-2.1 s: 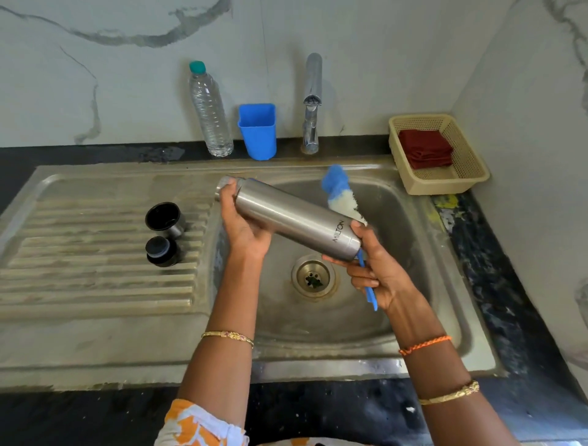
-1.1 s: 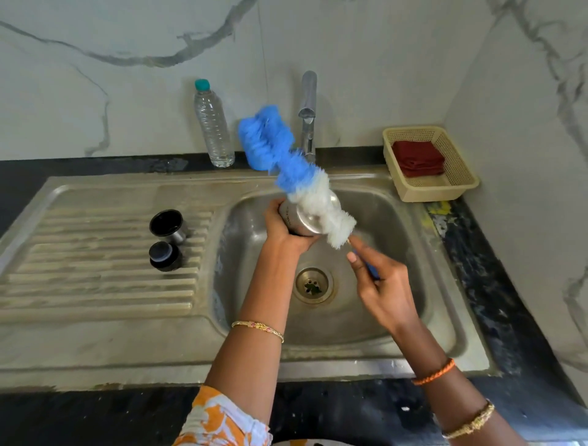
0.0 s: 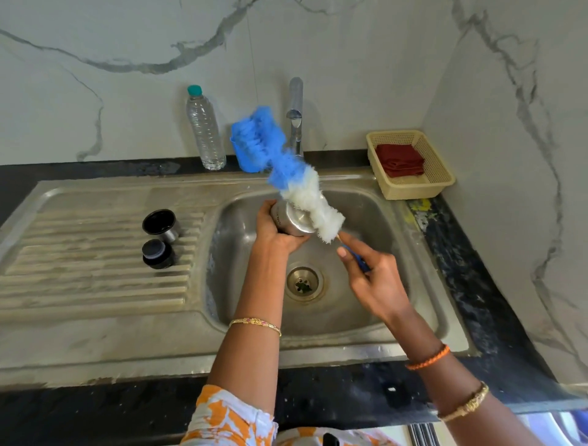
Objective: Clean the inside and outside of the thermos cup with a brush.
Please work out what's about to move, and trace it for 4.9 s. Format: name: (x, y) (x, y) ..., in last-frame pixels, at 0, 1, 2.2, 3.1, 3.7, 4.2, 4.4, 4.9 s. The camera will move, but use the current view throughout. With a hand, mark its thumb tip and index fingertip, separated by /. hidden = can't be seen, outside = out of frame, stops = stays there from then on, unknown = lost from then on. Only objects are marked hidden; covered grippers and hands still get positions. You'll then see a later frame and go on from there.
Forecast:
stainless steel thermos flask: (292, 217) (278, 215) (295, 203) (288, 207) (302, 215) (304, 227) (301, 227) (286, 230)
blue and white bottle brush: (316, 208) (344, 237) (330, 241) (330, 220) (342, 219) (338, 211) (335, 226) (340, 206)
left hand: (284, 195)/(302, 197) (271, 189)/(290, 189) (270, 182)/(297, 176) (289, 183)/(279, 186) (293, 184)/(295, 193) (298, 199)/(315, 210) (292, 199)/(318, 214) (300, 213)/(286, 207)
right hand: (340, 251)/(336, 230) (380, 273)/(375, 256) (365, 273)/(357, 255) (350, 257)/(337, 254) (354, 254)/(343, 246) (353, 245)/(339, 243) (355, 243)/(339, 248) (361, 237)/(347, 235)

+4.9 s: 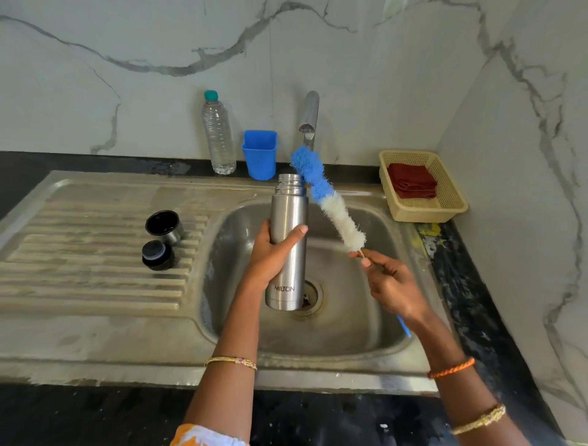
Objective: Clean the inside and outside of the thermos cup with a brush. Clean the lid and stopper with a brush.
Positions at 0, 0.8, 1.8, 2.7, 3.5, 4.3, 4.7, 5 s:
stainless steel thermos flask: (288, 244) (273, 232) (61, 168) (77, 198) stops
blue and white bottle brush: (345, 225) (338, 234) (223, 208) (199, 214) (223, 212) (274, 217) (322, 192) (310, 205)
steel cup lid with black lining: (165, 226) (165, 226) (165, 226) (165, 226) (175, 218) (253, 194) (310, 201) (293, 194)
left hand: (304, 228)/(290, 221) (292, 227)/(264, 211) (84, 165)/(55, 144) (95, 200)/(60, 181) (161, 208)/(151, 200) (258, 188)/(262, 183) (298, 204)/(307, 195) (289, 199)/(297, 190)
right hand: (364, 259)/(349, 255) (362, 265)/(348, 259) (226, 232)/(230, 232) (202, 242)/(211, 240) (229, 235)/(232, 235) (298, 268)/(287, 228) (341, 217)/(337, 190) (328, 248)/(327, 214)

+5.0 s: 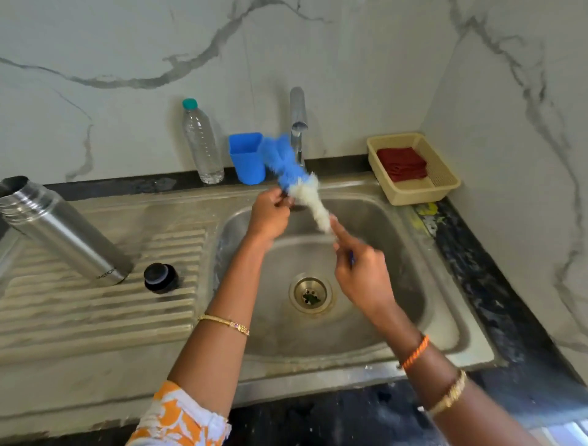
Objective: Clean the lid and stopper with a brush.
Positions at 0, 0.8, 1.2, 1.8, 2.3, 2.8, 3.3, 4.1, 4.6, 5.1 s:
blue and white bottle brush: (315, 206) (306, 233) (318, 228) (321, 219) (327, 220) (322, 213) (310, 216) (314, 207) (301, 216) (304, 242)
steel cup lid with black lining: (290, 196) (283, 229) (270, 204) (296, 218) (306, 206) (294, 212) (288, 215) (293, 214) (287, 222) (301, 203)
left hand: (289, 202)/(296, 192) (288, 232)/(291, 212) (272, 215)/(277, 204) (283, 210)/(289, 214) (290, 213)/(296, 208) (280, 217)/(284, 213) (279, 214)/(285, 212) (285, 214)/(289, 212) (280, 212)/(283, 209) (286, 209)/(291, 198)
right hand: (339, 246)/(333, 213) (333, 274)/(323, 243) (332, 270)/(335, 247) (339, 251)/(336, 231) (345, 237)/(339, 225) (339, 247)/(338, 226) (333, 256)/(327, 228) (339, 247)/(332, 218) (334, 264)/(318, 229) (324, 247)/(312, 235)

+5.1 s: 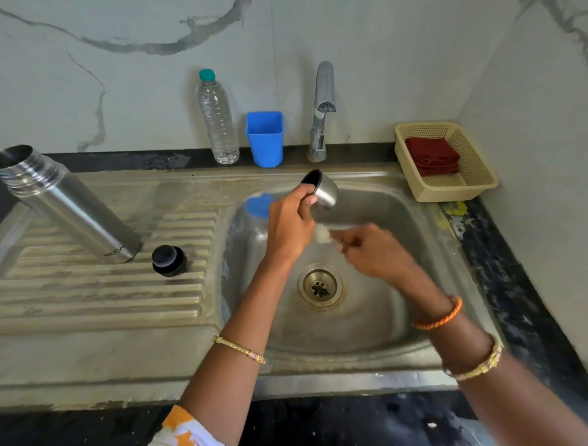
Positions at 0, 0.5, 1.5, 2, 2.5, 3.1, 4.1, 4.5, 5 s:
blue and white bottle brush: (320, 233) (334, 203) (320, 176) (317, 187) (313, 187) (320, 202) (331, 253) (315, 248) (322, 233)
steel cup lid with black lining: (320, 189) (315, 215) (303, 196) (301, 204) (304, 209) (291, 205) (260, 211) (263, 198) (264, 203)
left hand: (303, 196)/(309, 184) (301, 210)/(303, 207) (277, 178)/(294, 178) (282, 193)/(293, 194) (284, 200)/(295, 200) (275, 202)/(282, 201) (260, 187)/(267, 202) (262, 175)/(267, 179) (273, 179)/(269, 191)
right hand: (341, 240)/(328, 226) (355, 224)/(350, 210) (347, 216)/(344, 190) (342, 235)/(339, 201) (337, 233)/(331, 199) (342, 238)/(338, 220) (372, 289)/(352, 263) (343, 275)/(326, 267) (362, 258)/(347, 241)

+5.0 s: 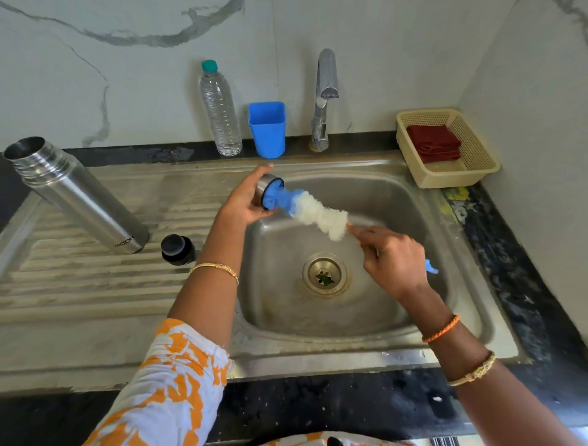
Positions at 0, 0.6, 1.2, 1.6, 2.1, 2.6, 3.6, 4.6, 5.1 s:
blue and white bottle brush: (326, 219) (329, 222) (326, 225) (337, 218) (345, 229) (332, 245) (327, 219) (364, 215) (343, 218)
steel cup lid with black lining: (268, 192) (273, 197) (268, 203) (264, 209) (271, 208) (285, 204) (281, 182) (259, 190) (260, 194)
left hand: (276, 168)/(273, 181) (274, 177)/(273, 183) (270, 184)/(272, 192) (270, 193)/(272, 200) (268, 197)/(275, 202) (276, 185)/(276, 191) (276, 165)/(284, 172) (265, 177)/(267, 188) (255, 189)/(254, 195)
right hand: (366, 242)/(350, 226) (363, 237)/(352, 233) (368, 251)/(354, 240) (386, 234)/(369, 221) (382, 247)/(370, 235) (355, 249)/(348, 245) (355, 243)/(343, 245) (411, 238)/(396, 225) (368, 241)/(361, 241)

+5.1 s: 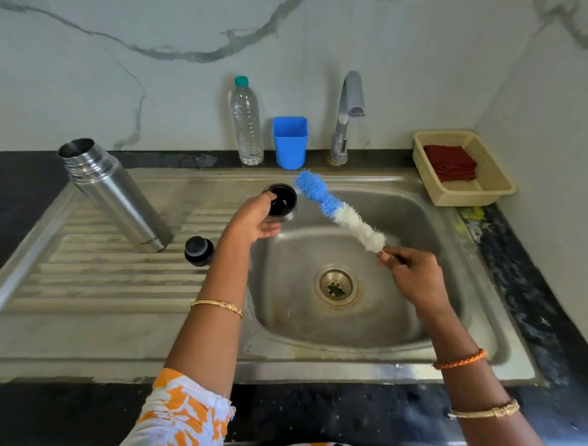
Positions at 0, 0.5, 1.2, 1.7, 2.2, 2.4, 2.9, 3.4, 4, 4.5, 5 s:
blue and white bottle brush: (360, 229) (313, 218) (278, 234) (288, 238) (328, 227) (355, 229) (411, 235) (419, 245) (406, 225) (384, 246) (401, 226)
steel cup lid with black lining: (279, 202) (212, 205) (196, 218) stops
black thermos stopper: (198, 250) (198, 250) (198, 250) (196, 249) (253, 216) (291, 209) (327, 208) (326, 214) (342, 208) (330, 184) (326, 202)
left hand: (276, 197)/(274, 202) (198, 205)/(190, 202) (179, 211)/(175, 218) (207, 253)/(186, 228) (246, 208)/(247, 208) (279, 194)/(290, 199) (310, 182)/(326, 173) (307, 181)/(323, 201) (324, 179)/(330, 200) (300, 159)/(314, 178) (301, 180)/(317, 196)
right hand: (384, 252)/(377, 252) (332, 239)/(325, 243) (291, 255)/(284, 259) (303, 264)/(293, 266) (347, 253)/(340, 258) (383, 260)/(376, 253) (452, 265)/(440, 258) (465, 272)/(448, 260) (444, 258)/(431, 242) (426, 280)/(410, 257) (431, 258)/(425, 243)

